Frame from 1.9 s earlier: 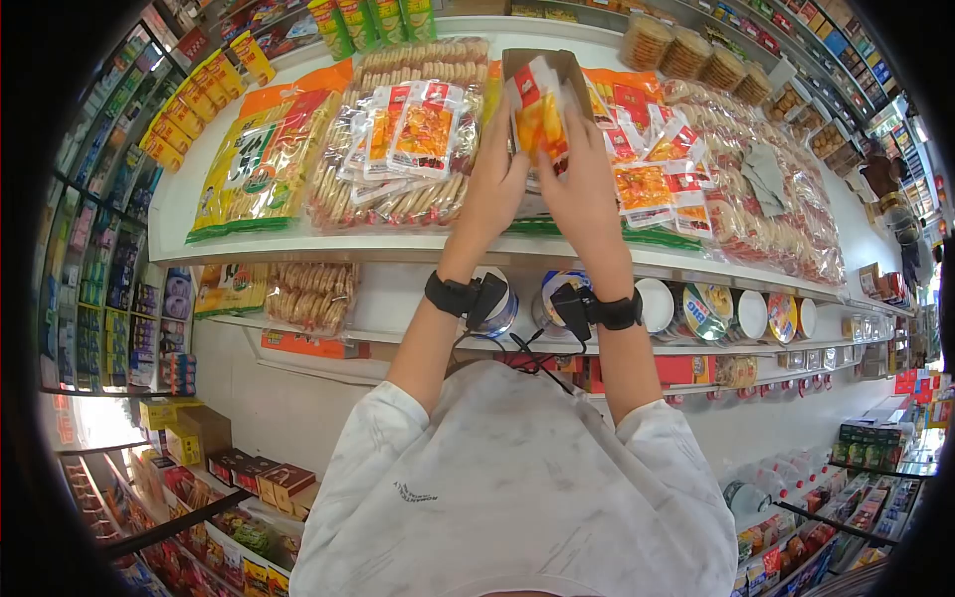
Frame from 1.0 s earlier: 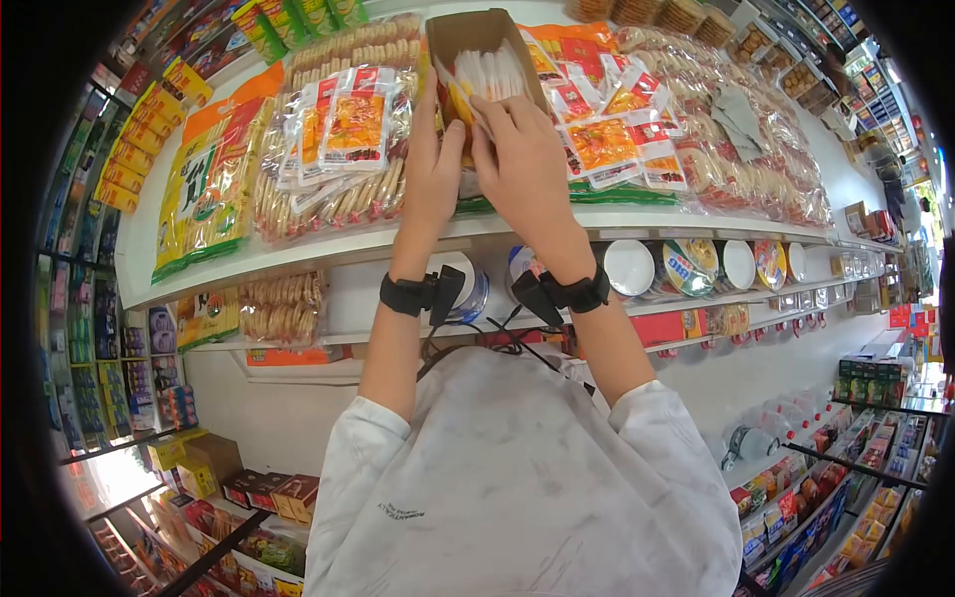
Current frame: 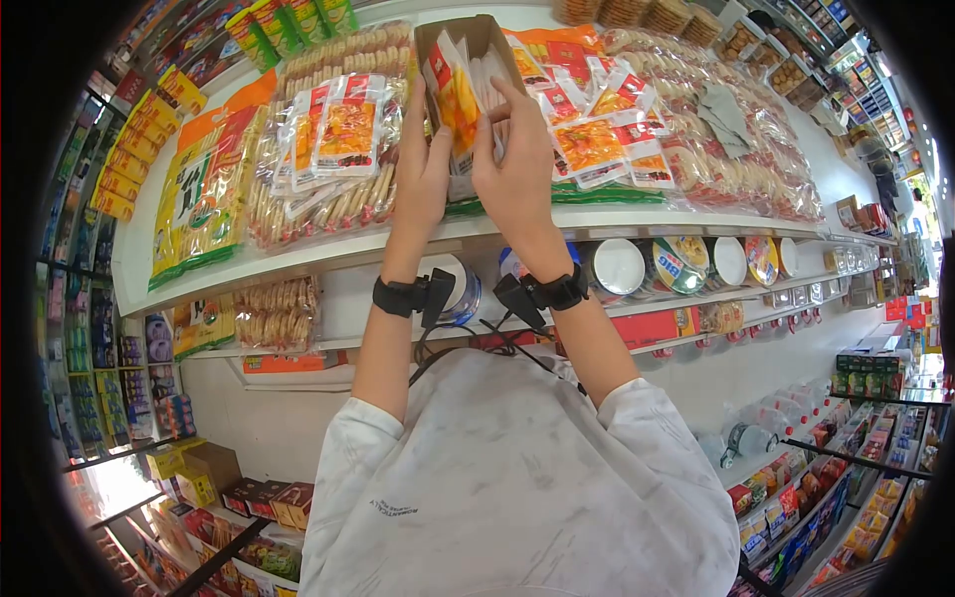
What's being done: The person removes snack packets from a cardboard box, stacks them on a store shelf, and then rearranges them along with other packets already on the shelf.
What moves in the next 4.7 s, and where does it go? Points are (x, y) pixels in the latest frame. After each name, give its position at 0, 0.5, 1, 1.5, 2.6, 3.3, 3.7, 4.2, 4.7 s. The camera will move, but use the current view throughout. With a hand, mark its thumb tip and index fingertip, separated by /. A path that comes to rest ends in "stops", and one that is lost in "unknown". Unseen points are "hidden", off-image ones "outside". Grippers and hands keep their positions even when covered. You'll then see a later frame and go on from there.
small bunch of orange snack packets: (454, 93) (442, 100) (455, 114) (455, 114) (455, 114) hidden hidden hidden hidden
stack of orange and white snack packets: (604, 145) (604, 145) (604, 145) (592, 129) (631, 124) (449, 198) (417, 213) (399, 184) (369, 228)
left hand: (444, 129)/(421, 81) (440, 128)/(415, 82) (447, 124)/(424, 80) (447, 130)/(425, 81) (453, 139)/(438, 108) (349, 211)/(406, 148) (368, 200)/(418, 127) (425, 190)/(410, 169) (440, 244)/(422, 188)
right hand: (488, 120)/(497, 84) (452, 146)/(453, 131) (641, 164)/(660, 169) (569, 133)/(615, 102) (644, 140)/(645, 120) (524, 258)/(520, 200) (498, 246)/(499, 192) (477, 223)/(510, 157) (476, 224)/(469, 180)

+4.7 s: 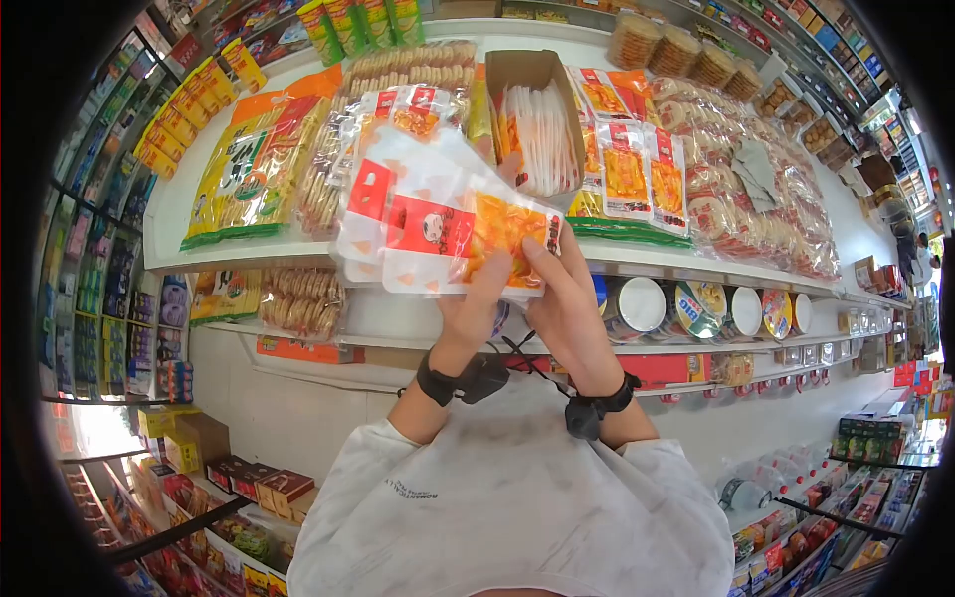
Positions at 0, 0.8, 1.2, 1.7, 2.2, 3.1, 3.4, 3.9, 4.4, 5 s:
stack of orange and white snack packets: (448, 224) (425, 225) (451, 228) (461, 229) (441, 226) (410, 206) (373, 190) (362, 151) stops
handful of orange and white snack packets: (642, 175) (638, 171) (629, 157) (615, 158) (679, 163) (464, 204) (419, 187) hidden hidden hidden
left hand: (499, 253)/(489, 201) (456, 231)/(467, 206) (473, 226)/(485, 210) (483, 226)/(492, 210) (447, 203)/(470, 201) (447, 239)/(451, 217) (398, 220)/(378, 195) (385, 193)/(377, 187) (283, 177)/(311, 144) (267, 156)/(277, 125)
right hand: (530, 241)/(525, 202) (644, 179)/(683, 181) (618, 180)/(680, 156) (612, 165)/(628, 157) (702, 200)/(722, 194) (458, 242)/(509, 154) (404, 225)/(427, 160) (379, 206)/(431, 114) (376, 205)/(426, 105) (387, 206)/(413, 134)

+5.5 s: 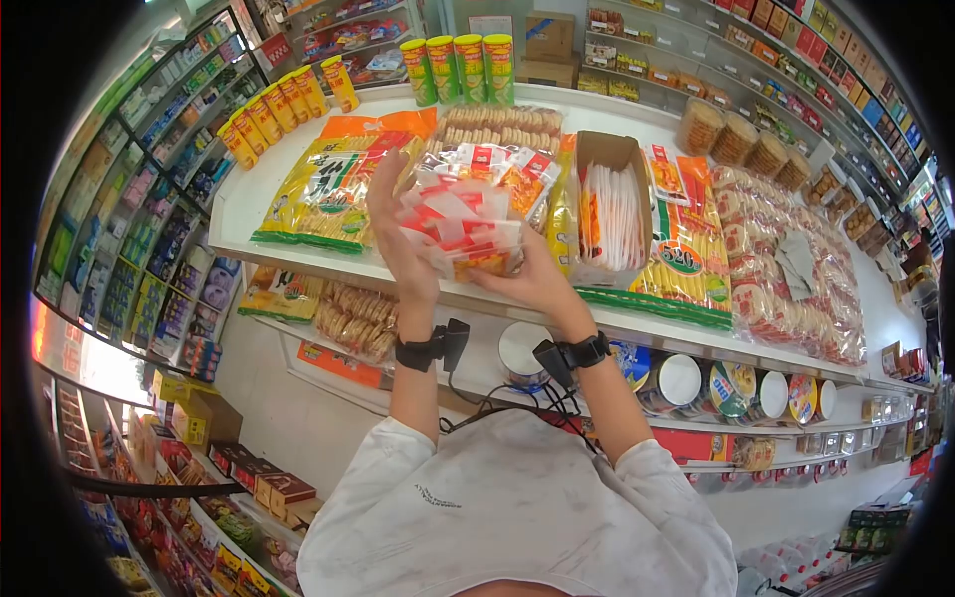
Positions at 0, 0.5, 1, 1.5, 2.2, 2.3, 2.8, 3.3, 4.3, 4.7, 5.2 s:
stack of orange and white snack packets: (463, 227) (470, 234) (457, 255) (550, 225) (615, 229) (662, 243) (732, 263) (704, 190) (645, 179) (724, 194) (697, 259)
thick bundle of orange and white snack packets: (612, 215) (612, 215) (612, 215) (612, 215) (612, 215) (612, 215) (612, 215) (596, 205) (595, 201) (611, 214) (609, 218)
left hand: (386, 219)/(388, 160) (445, 256)/(406, 170) (390, 232)/(413, 186) (537, 300)/(488, 211) (609, 307)/(590, 256) (608, 312)/(594, 261) (618, 251)/(620, 233) (607, 244)/(603, 229) (604, 250)/(604, 219) (593, 244)/(585, 208) (599, 242)/(566, 191)
right hand: (470, 277)/(489, 207) (472, 277)/(485, 210) (457, 297)/(467, 222) (518, 259)/(546, 203) (589, 273)/(613, 234) (625, 267)/(652, 240) (726, 252)/(750, 242) (682, 187)/(714, 179) (621, 179)/(668, 165) (711, 183)/(734, 176) (691, 250)/(736, 238)

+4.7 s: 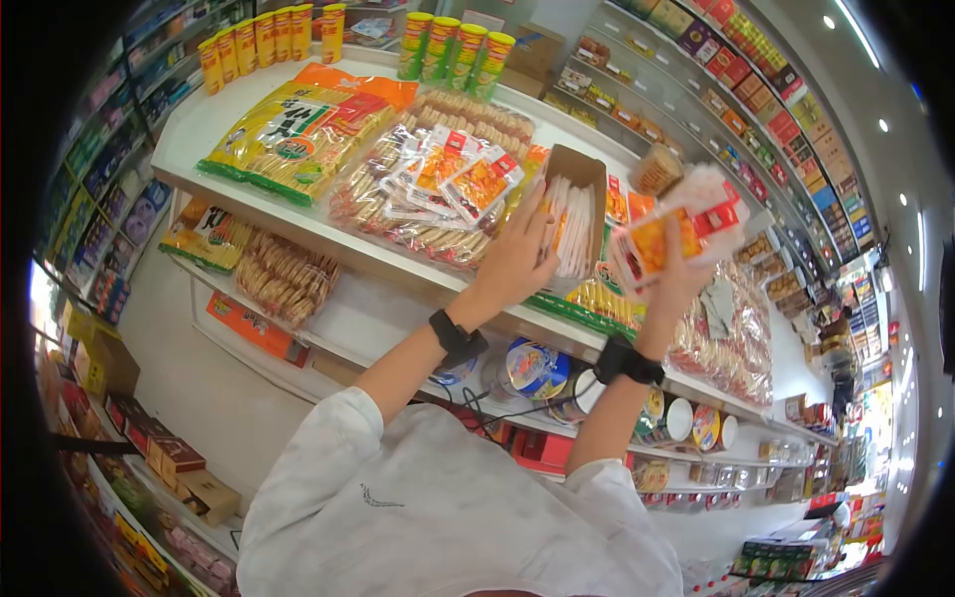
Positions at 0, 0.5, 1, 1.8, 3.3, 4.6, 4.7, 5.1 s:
open white cardboard box: (569, 215) (569, 215) (569, 215) (569, 215) (569, 215) (569, 215) (569, 215) (606, 246)
stack of orange and white snack packets: (679, 231) (633, 284) (632, 289) (610, 276) (582, 196) (588, 217) (591, 221) (606, 221)
left hand: (551, 248)/(552, 214) (557, 248)/(538, 194) (553, 244)/(535, 210) (552, 245)/(543, 210) (561, 250)/(539, 202) (562, 253)/(539, 204) (562, 254)/(544, 206) (555, 248)/(545, 214)
right hand: (673, 220)/(690, 219) (630, 275)/(671, 273) (649, 286)/(687, 291) (617, 272)/(634, 262) (572, 204)/(621, 191) (610, 233)/(639, 215) (606, 259)/(636, 244) (600, 258)/(628, 245)

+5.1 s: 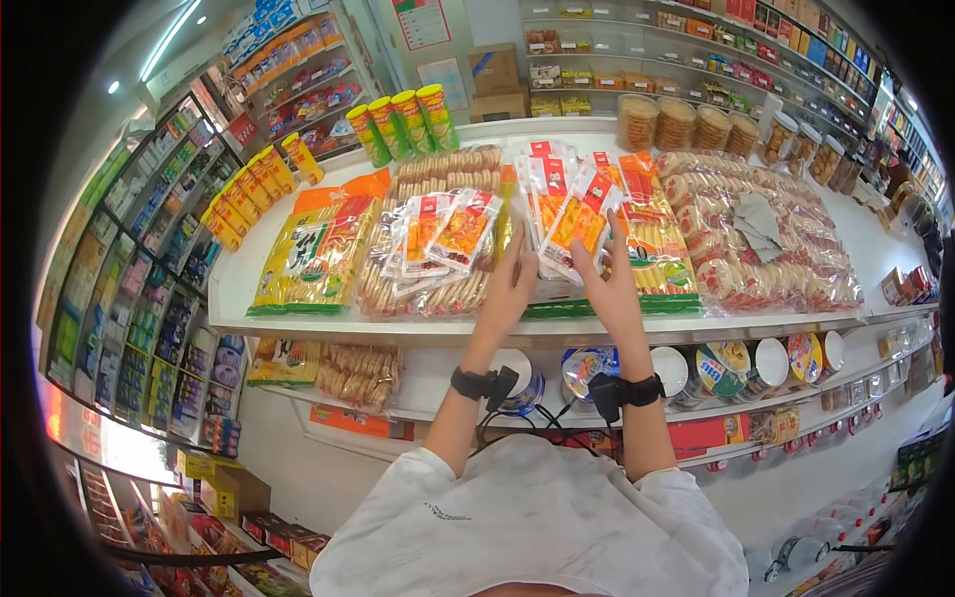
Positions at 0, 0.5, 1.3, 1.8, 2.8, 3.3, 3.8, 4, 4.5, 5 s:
open white cardboard box: (558, 239) (601, 230) (634, 223) (592, 212) (556, 215) (493, 206) (510, 193) (568, 190) (444, 194) (432, 217)
stack of orange and white snack packets: (570, 209) (641, 244) (676, 232) (671, 231) (669, 234) (668, 233) (663, 233) (664, 232) (663, 234) (640, 241)
thick bundle of orange and white snack packets: hidden hidden hidden (623, 236) (588, 238) stops
left hand: (537, 259)/(520, 231) (576, 255)/(552, 230) (613, 265)/(586, 221) (558, 228)/(553, 214) (543, 227)/(517, 203) (453, 225)/(440, 214) (494, 234)/(461, 212) (573, 250)/(555, 208) (389, 254)/(389, 236) (387, 275)/(384, 264)
right hand: (573, 250)/(607, 218) (631, 253)/(659, 235) (659, 254)/(688, 247) (659, 255)/(689, 245) (654, 257)/(684, 247) (655, 257)/(687, 247) (654, 258)/(686, 245) (652, 258)/(682, 247) (653, 259)/(681, 240) (635, 255)/(653, 237)

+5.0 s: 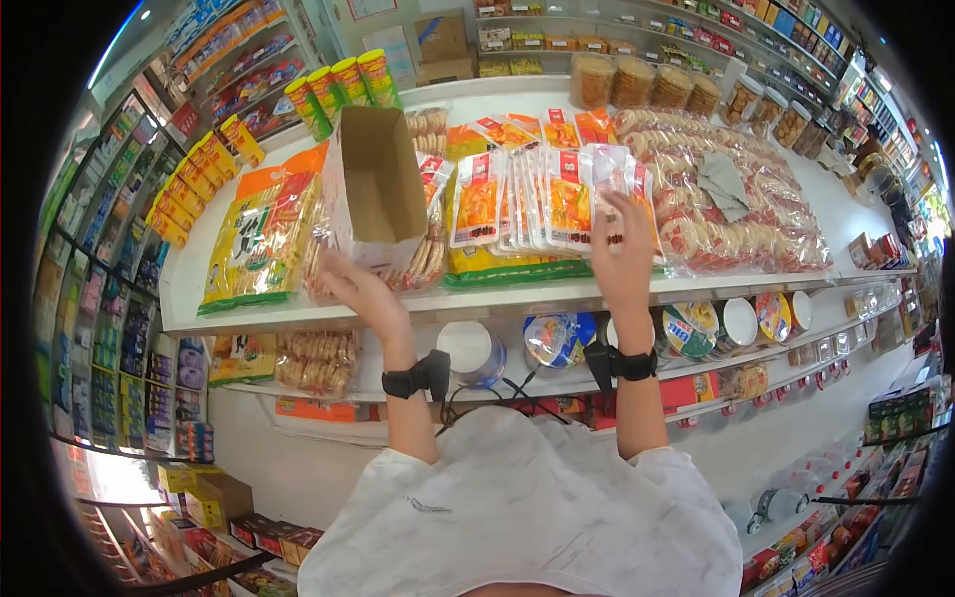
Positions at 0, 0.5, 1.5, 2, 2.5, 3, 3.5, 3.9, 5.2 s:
thick bundle of orange and white snack packets: (530, 200) (530, 200) (510, 186) (514, 186) (499, 178) (473, 175) (460, 183) (465, 190) (512, 195)
left hand: (329, 256)/(326, 244) (375, 240)/(334, 225) (499, 213)/(473, 195) (508, 209)/(462, 184) (508, 216)/(468, 186) (462, 212)/(467, 197) (452, 219)/(461, 198) (451, 216)/(458, 194) (497, 224)/(458, 197)
right hand: (597, 216)/(616, 197) (544, 214)/(573, 200) (533, 213)/(563, 185) (541, 192)/(569, 181) (518, 203)/(547, 178) (482, 228)/(499, 181) (469, 239)/(473, 203) (469, 240)/(469, 205) (511, 224)/(532, 188)

